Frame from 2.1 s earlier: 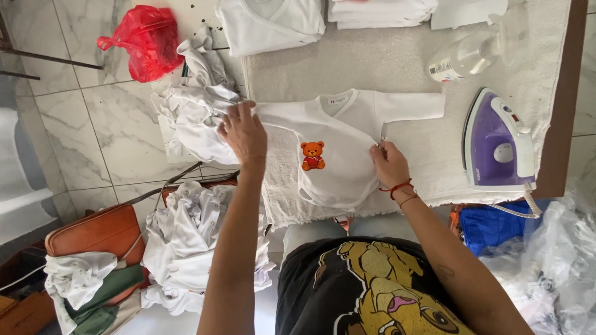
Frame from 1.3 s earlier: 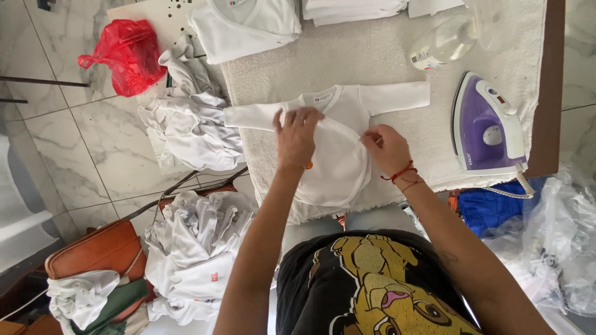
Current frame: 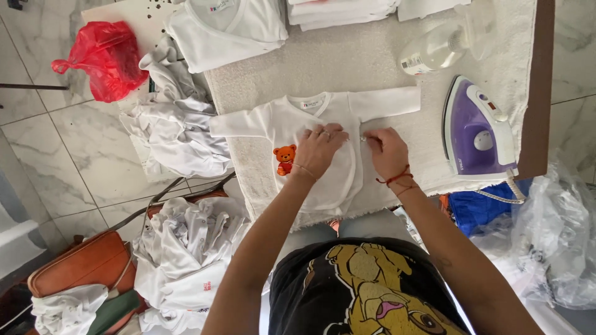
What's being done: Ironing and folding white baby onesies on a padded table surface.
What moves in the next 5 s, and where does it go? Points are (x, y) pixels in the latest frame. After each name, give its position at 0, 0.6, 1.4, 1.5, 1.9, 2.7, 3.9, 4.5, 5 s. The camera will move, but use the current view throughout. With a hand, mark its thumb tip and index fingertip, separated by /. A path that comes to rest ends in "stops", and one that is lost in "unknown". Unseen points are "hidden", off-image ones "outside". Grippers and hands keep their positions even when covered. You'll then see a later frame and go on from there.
white baby onesie with orange teddy bear print: (319, 149) (319, 148) (316, 147) (318, 147) (319, 152) (332, 171) (315, 155) (314, 150) (312, 147)
left hand: (340, 140)/(342, 135) (349, 141)/(343, 138) (346, 119)/(347, 118) (345, 119)/(347, 116) (334, 124)/(318, 112) (158, 219)/(168, 227) (302, 217)/(310, 205) (289, 160)/(271, 152) (268, 143)/(266, 129)
right hand: (369, 137)/(366, 131) (356, 133)/(354, 129) (364, 133)/(365, 126) (367, 132)/(369, 125) (385, 104)/(387, 109) (517, 168)/(529, 156) (345, 200)/(341, 195) (340, 132)/(350, 113) (344, 123)/(352, 119)

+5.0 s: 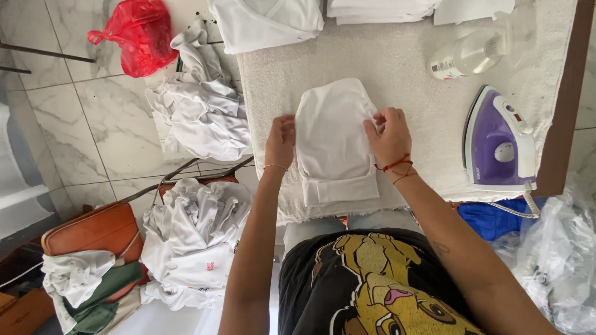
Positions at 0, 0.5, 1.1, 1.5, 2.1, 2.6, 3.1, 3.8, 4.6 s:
white baby onesie with orange teddy bear print: (335, 141) (335, 141) (340, 141) (338, 140) (342, 145) (341, 150) (347, 159) (341, 166) (343, 150)
left hand: (292, 133)/(292, 119) (294, 119)/(289, 117) (296, 125)/(292, 118) (295, 118)/(290, 117) (339, 131)/(332, 99) (322, 117)/(320, 100) (318, 158)/(329, 148) (314, 204)/(324, 198) (316, 145)/(314, 129)
right hand: (370, 122)/(379, 118) (376, 111)/(380, 111) (302, 177)/(310, 176) (301, 183)/(304, 176) (343, 144)/(349, 114) (348, 109)/(356, 90) (377, 148)/(372, 150) (373, 199)/(362, 192) (365, 139)/(370, 126)

